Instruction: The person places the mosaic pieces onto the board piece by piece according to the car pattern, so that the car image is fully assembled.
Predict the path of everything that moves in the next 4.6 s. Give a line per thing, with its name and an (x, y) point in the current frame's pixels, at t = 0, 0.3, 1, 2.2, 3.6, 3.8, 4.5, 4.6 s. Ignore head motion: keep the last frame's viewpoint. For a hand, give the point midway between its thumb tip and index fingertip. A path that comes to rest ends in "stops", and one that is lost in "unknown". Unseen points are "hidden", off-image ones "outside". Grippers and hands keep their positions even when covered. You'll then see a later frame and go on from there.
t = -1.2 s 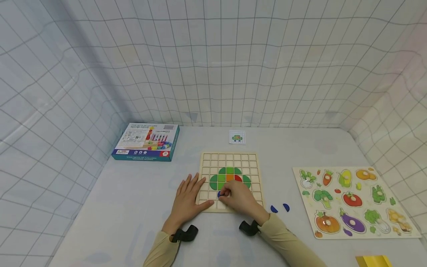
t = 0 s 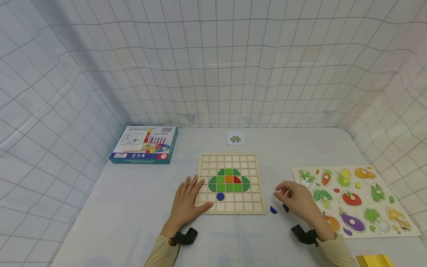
blue semicircle mosaic piece: (286, 208) (286, 209) (284, 203) (280, 205) (237, 196) stops
right hand: (268, 193) (277, 203) (276, 205) (274, 206) (231, 196) stops

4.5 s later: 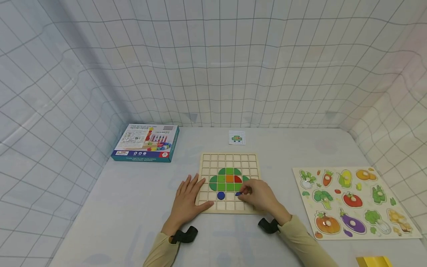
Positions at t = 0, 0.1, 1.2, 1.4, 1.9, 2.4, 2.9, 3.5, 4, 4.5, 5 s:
blue semicircle mosaic piece: hidden hidden (273, 209) (273, 210) (273, 206) (272, 207) (270, 206) (245, 199) (238, 197) stops
right hand: (233, 196) (234, 196) (267, 208) (266, 210) (266, 208) (266, 208) (263, 208) (240, 202) (233, 200) stops

